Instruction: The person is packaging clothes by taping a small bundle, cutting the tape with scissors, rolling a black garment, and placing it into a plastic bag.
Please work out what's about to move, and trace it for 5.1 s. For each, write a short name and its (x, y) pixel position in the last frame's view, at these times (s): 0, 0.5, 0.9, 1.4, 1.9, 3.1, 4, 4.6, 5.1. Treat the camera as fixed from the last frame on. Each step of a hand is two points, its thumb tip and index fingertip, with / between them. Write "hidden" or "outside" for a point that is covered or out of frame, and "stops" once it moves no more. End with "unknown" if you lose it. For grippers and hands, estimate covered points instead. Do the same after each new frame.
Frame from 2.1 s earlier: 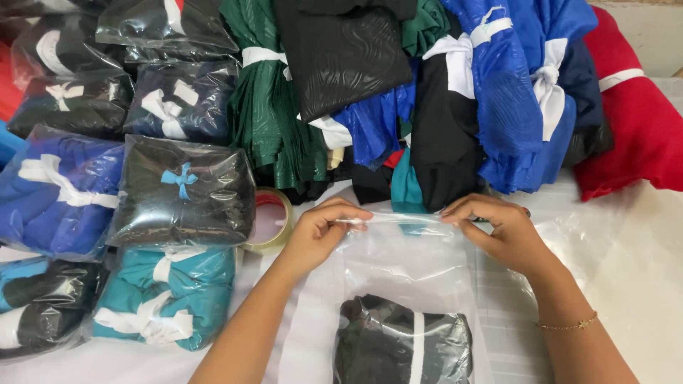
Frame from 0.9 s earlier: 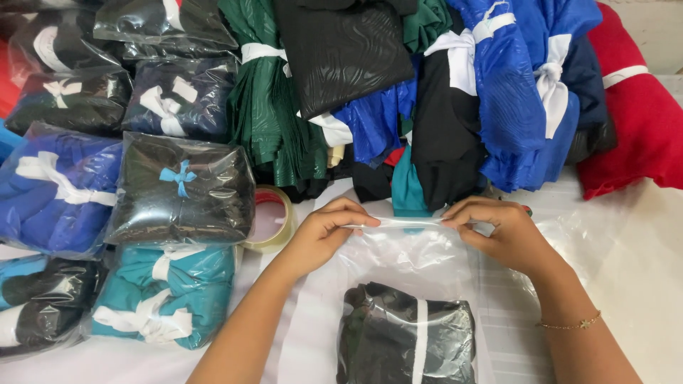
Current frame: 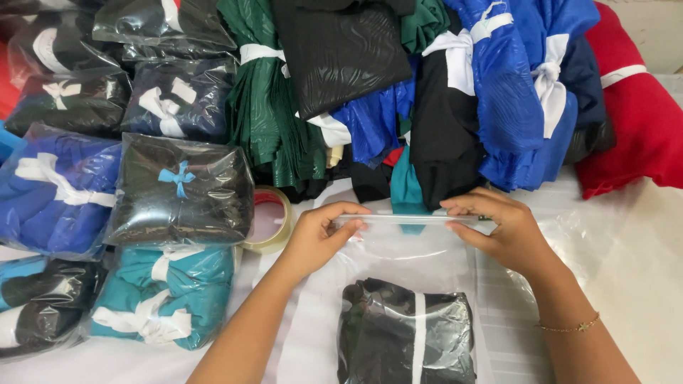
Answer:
clear plastic bag with black garment bundle: (407, 322) (406, 320) (406, 321) (407, 320) (411, 318) (413, 311) (415, 313) (410, 307) (411, 283)
left hand: (359, 229)/(368, 216) (359, 227)/(366, 213) (360, 228)/(366, 213) (361, 227)/(370, 212) (354, 233)/(376, 223) (359, 236)/(374, 229) (361, 243)/(375, 229) (369, 243)/(382, 233) (353, 235)/(363, 224)
right hand: (450, 227)/(442, 209) (452, 220)/(452, 209) (449, 227)/(447, 214) (446, 228)/(437, 220) (449, 235)/(439, 227) (451, 239)/(437, 235) (441, 237)/(440, 244) (446, 245)/(430, 227) (455, 222)/(463, 228)

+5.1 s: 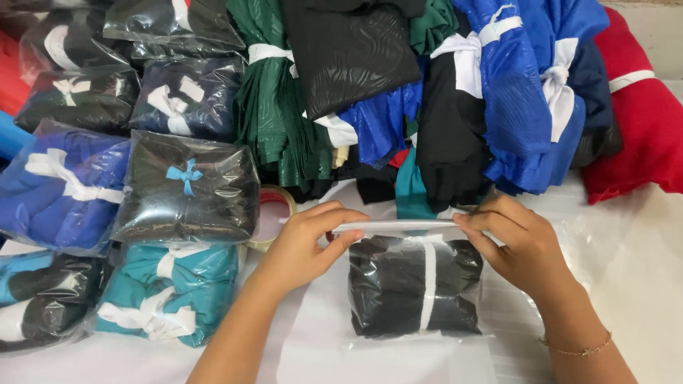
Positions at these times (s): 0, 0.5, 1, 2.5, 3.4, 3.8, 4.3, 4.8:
clear plastic bag with black garment bundle: (415, 283) (402, 271) (412, 260) (405, 256) (403, 262) (400, 316) (396, 326) (398, 292)
left hand: (358, 234)/(368, 223) (345, 222)/(361, 219) (342, 225)/(346, 208) (336, 226)/(344, 208) (335, 242)/(340, 232) (360, 272)/(365, 265) (359, 270)/(363, 268) (349, 250)/(377, 240)
right hand: (460, 223)/(468, 228) (476, 230)/(469, 213) (478, 212)/(487, 222) (496, 225)/(492, 197) (477, 233)/(484, 233) (458, 263)/(464, 265) (452, 276)/(436, 260) (456, 242)/(441, 234)

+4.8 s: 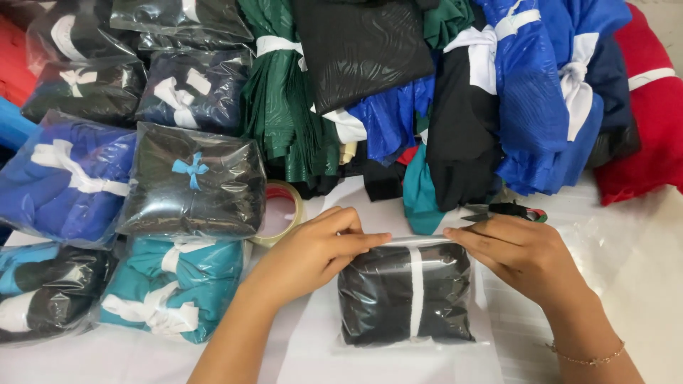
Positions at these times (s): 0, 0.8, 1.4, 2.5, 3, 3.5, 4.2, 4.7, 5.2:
clear plastic bag with black garment bundle: (406, 291) (415, 263) (416, 240) (417, 248) (427, 218) (438, 262) (443, 274) (434, 291) (418, 304)
roll of clear tape with red core: (277, 213) (277, 213) (277, 213) (277, 213) (277, 213) (277, 213) (277, 213) (277, 213) (335, 204)
left hand: (356, 248)/(385, 237) (351, 221)/(366, 215) (356, 215)/(369, 211) (356, 228)/(362, 220) (365, 242)/(369, 245) (460, 338)/(439, 350) (436, 364)/(468, 354) (332, 243)/(340, 203) (349, 235)/(349, 178)
right hand: (466, 241)/(451, 233) (499, 227)/(483, 214) (486, 204)/(487, 211) (483, 205)/(475, 206) (493, 213)/(501, 228) (508, 208)/(515, 229) (508, 217)/(515, 207) (521, 235)/(465, 232) (511, 212)/(480, 212)

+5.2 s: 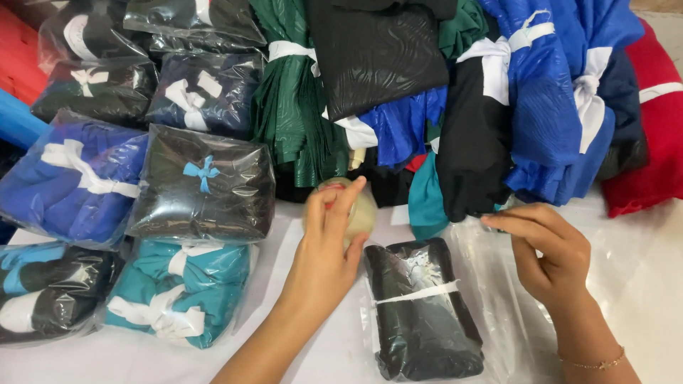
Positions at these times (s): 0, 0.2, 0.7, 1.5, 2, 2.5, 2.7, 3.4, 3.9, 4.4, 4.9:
roll of clear tape with red core: (344, 210) (380, 216) (407, 239) (393, 241) (389, 239) (402, 242) (403, 242) (389, 242) stops
left hand: (357, 241)/(358, 185) (388, 253)/(361, 201) (418, 289)/(400, 232) (420, 277)/(407, 256) (418, 272)/(403, 252) (406, 283)/(395, 264) (405, 287)/(394, 266) (414, 284)/(397, 270) (415, 290)/(396, 273) stops
right hand: (520, 222)/(490, 222) (476, 257)/(453, 226) (430, 275)/(427, 232) (423, 267)/(434, 255) (425, 261)/(424, 258) (425, 274)/(442, 265) (427, 277)/(439, 270) (426, 267)/(428, 265) (431, 272)/(437, 270) (427, 272)/(433, 268) (429, 271)/(432, 268)

